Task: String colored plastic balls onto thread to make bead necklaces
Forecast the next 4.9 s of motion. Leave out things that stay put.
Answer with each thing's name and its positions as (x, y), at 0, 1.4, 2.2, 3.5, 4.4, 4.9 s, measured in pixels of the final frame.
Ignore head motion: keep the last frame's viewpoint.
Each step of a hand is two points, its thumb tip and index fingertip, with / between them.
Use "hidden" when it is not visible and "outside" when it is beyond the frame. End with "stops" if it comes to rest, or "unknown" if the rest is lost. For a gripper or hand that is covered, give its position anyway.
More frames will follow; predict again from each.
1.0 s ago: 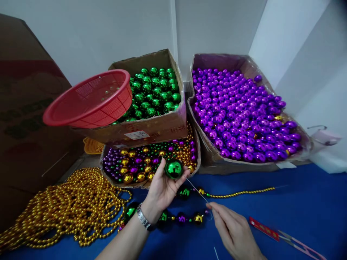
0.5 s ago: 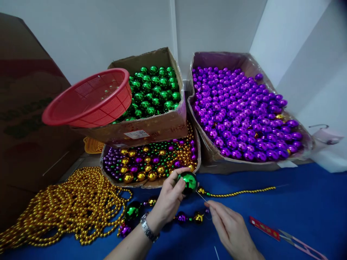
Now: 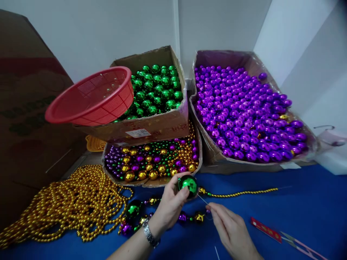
large green ball: (188, 187) (212, 194) (210, 193) (214, 199) (203, 239) (203, 239)
long threading needle: (203, 200) (201, 180) (200, 179) (225, 207) (189, 226) (185, 222)
small gold bead: hidden hidden hidden (203, 187) (183, 220) (192, 229)
left hand: (189, 187)/(189, 174) (180, 158)/(184, 153) (185, 152)/(187, 151) (201, 184)/(204, 184) (180, 214)/(185, 215) (184, 215)/(189, 220)
right hand: (215, 214)/(206, 209) (221, 208)/(219, 219) (220, 208)/(219, 219) (229, 213)/(222, 206) (226, 224)/(220, 219) (223, 214)/(222, 216)

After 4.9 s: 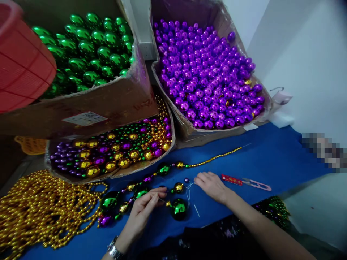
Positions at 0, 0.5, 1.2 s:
long threading needle: (162, 200) (203, 165) (204, 152)
small gold bead: (169, 204) (181, 196) hidden
left hand: (160, 195)/(166, 197) (172, 189)/(179, 190) (207, 206)/(210, 183)
right hand: (199, 181)/(198, 183) (210, 172)/(203, 165) (207, 175)/(200, 177)

